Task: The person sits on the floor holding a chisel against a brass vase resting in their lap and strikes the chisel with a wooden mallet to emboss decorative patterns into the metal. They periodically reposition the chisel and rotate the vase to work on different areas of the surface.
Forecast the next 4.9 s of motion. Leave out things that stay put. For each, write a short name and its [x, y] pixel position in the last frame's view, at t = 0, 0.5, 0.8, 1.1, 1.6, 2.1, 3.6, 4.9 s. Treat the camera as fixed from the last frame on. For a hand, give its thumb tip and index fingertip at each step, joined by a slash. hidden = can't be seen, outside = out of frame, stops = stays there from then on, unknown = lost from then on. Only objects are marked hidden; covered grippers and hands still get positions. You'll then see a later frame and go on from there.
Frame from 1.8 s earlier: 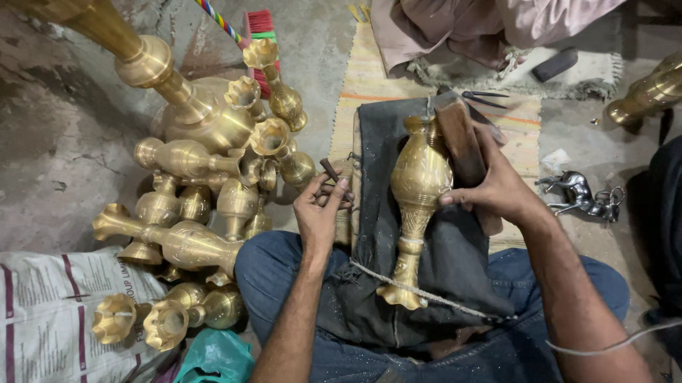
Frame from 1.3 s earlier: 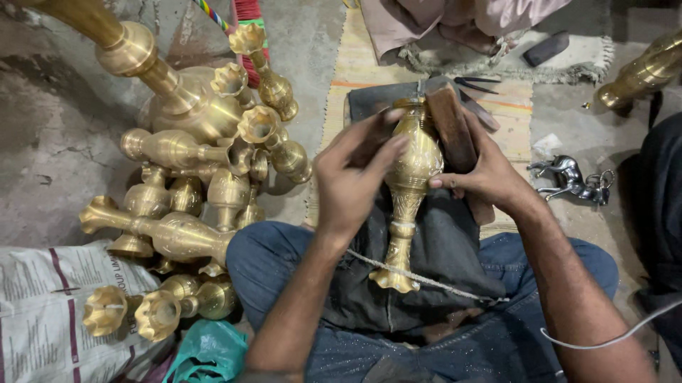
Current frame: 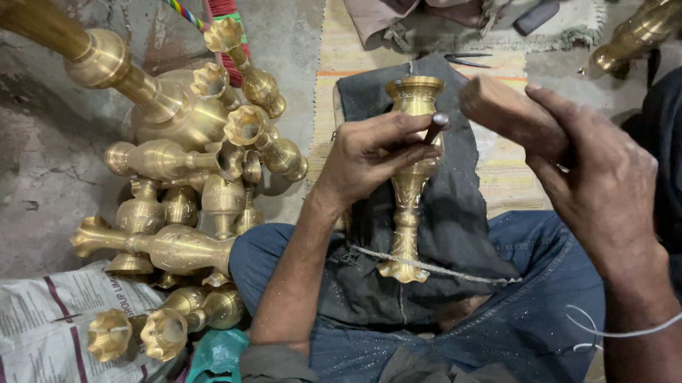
dark metal chisel: [434, 130] [445, 140] [441, 138] [445, 129] [448, 129] [451, 126] [457, 125] [451, 133]
wooden block mallet: [522, 122] [570, 113] [526, 122] [556, 108] [538, 115] [533, 107] [601, 83] [606, 83]
left hand: [427, 153]/[436, 118] [436, 164]/[441, 128] [437, 160]/[442, 124] [434, 159]/[440, 119] [438, 159]/[444, 120] [440, 158]/[445, 119] [444, 158]/[453, 117] [437, 160]/[445, 120]
right hand: [530, 156]/[541, 97] [537, 133]/[581, 106] [563, 148]/[578, 114] [568, 132]/[597, 114] [567, 137]/[587, 127] [558, 138]/[581, 123] [566, 123]/[579, 108] [579, 120]/[589, 113]

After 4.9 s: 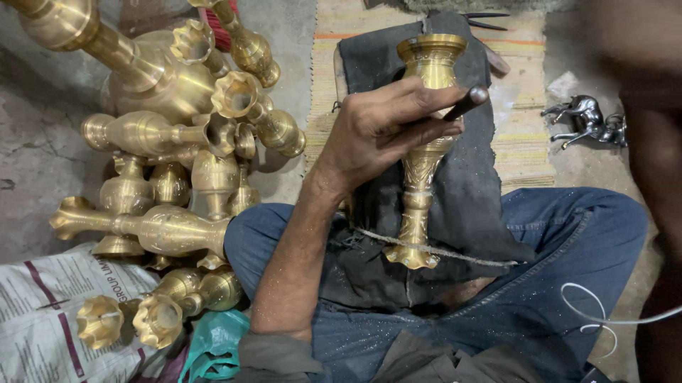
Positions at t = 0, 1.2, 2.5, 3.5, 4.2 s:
wooden block mallet: [639, 48] [651, 94] [561, 102] [664, 56] [662, 85]
left hand: [447, 135]/[459, 91] [444, 136]/[463, 96] [449, 137]/[468, 101] [439, 133]/[456, 94] [447, 129]/[469, 88]
right hand: [604, 91]/[615, 83] [608, 108]/[611, 102] [557, 124]/[584, 89] [577, 90]/[592, 89] [603, 94]/[631, 88]

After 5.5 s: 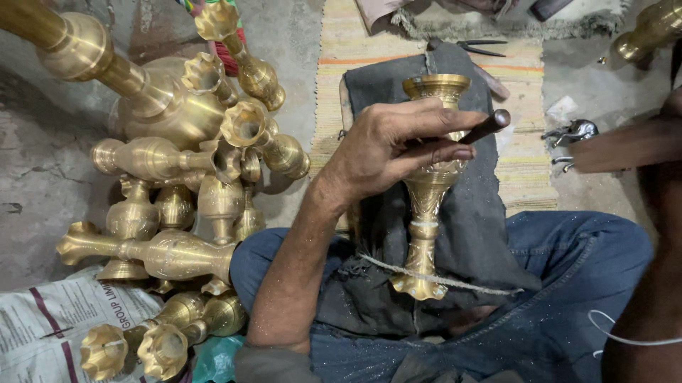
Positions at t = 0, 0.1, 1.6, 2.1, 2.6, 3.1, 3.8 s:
dark metal chisel: [484, 129] [485, 127] [487, 125] [488, 124] [484, 122] [350, 53] [448, 85]
wooden block mallet: [634, 147] [594, 128] [609, 89] [618, 150] [659, 110] [463, 121] [505, 85]
left hand: [458, 161]/[481, 115] [458, 159]/[481, 115] [460, 155]/[481, 114] [462, 151]/[484, 113] [451, 147]/[476, 111] [357, 56]/[355, 30] [450, 122]/[448, 77]
right hand: [626, 117]/[631, 119] [621, 118]/[626, 121] [615, 121]/[624, 121] [620, 117]/[621, 115] [606, 120]/[613, 124] [439, 190]/[473, 77] [471, 125]/[482, 73]

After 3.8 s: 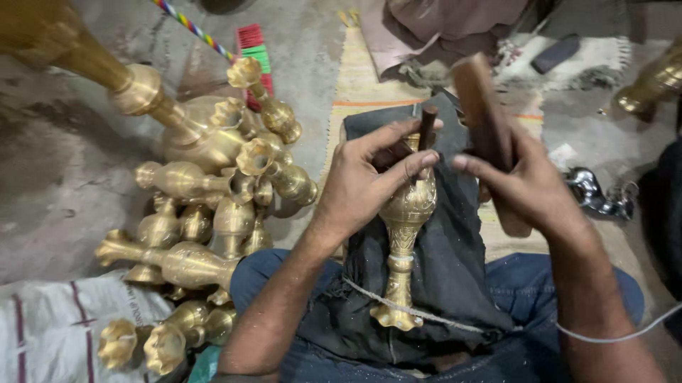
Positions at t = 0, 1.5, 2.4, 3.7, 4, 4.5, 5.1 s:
dark metal chisel: [426, 133] [433, 158] [437, 152] [398, 154] [399, 154] [393, 174] [394, 178]
wooden block mallet: [489, 133] [478, 138] [481, 131] [505, 7] [443, 58] [454, 89] [421, 125]
left hand: [427, 164]/[427, 126] [428, 184]/[425, 152] [430, 181]/[428, 150] [415, 170]/[402, 149] [415, 170]/[401, 144] [408, 185]/[393, 165] [411, 186]/[397, 172]
right hand: [457, 167]/[471, 121] [487, 153]/[501, 134] [500, 151]/[508, 130] [476, 55]/[483, 31] [488, 92]/[463, 38] [495, 96]/[485, 45] [483, 119]/[460, 71]

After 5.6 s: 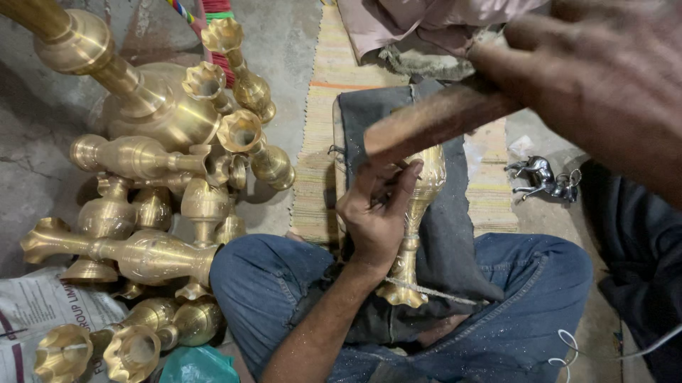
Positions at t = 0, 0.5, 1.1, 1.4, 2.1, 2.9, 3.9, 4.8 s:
dark metal chisel: [397, 165] [398, 164] [396, 156] [400, 164] [403, 158] [406, 159] [412, 158] [388, 148]
wooden block mallet: [450, 115] [452, 114] [441, 94] [451, 116] [450, 100] [461, 111] [467, 95] [464, 106]
left hand: [415, 169]/[400, 157] [414, 169]/[396, 156] [415, 169]/[400, 147] [417, 168]/[408, 160] [420, 171]/[407, 151] [422, 173]/[408, 152] [423, 175]/[412, 149] [402, 166]/[395, 139]
right hand: [505, 93]/[487, 49] [506, 95]/[492, 52] [498, 100]/[497, 59] [499, 97]/[483, 55] [511, 104]/[505, 75] [502, 113]/[500, 73] [521, 119]/[531, 87] [508, 120]/[520, 93]

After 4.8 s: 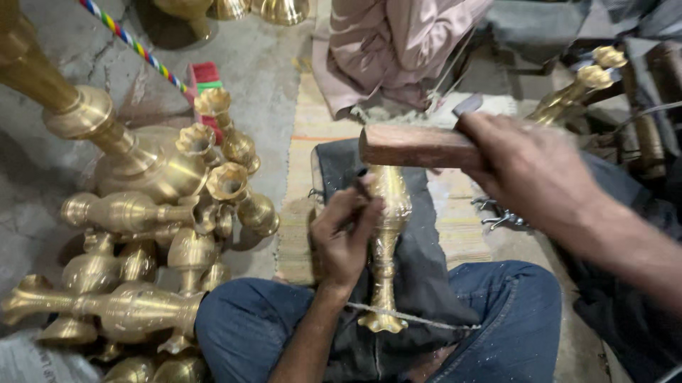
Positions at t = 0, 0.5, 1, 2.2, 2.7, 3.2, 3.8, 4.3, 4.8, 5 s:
dark metal chisel: [364, 187] [370, 175] [377, 193] [385, 197] [384, 197] [382, 191] [383, 197] stops
wooden block mallet: [426, 148] [427, 187] [460, 160] [444, 163] [441, 162] [446, 149] [442, 162] stops
left hand: [378, 203]/[369, 179] [381, 188]/[372, 159] [393, 205]/[379, 177] [396, 207]/[387, 185] [396, 208]/[385, 189] [396, 207]/[384, 182] stops
right hand: [464, 157]/[470, 135] [457, 206]/[457, 183] [475, 191]/[483, 164] [483, 160]/[482, 138] [491, 154]/[482, 135] [496, 154]/[483, 131] [491, 154]/[478, 133] [481, 164]/[479, 145] [484, 158]/[472, 126] [484, 164]/[484, 141]

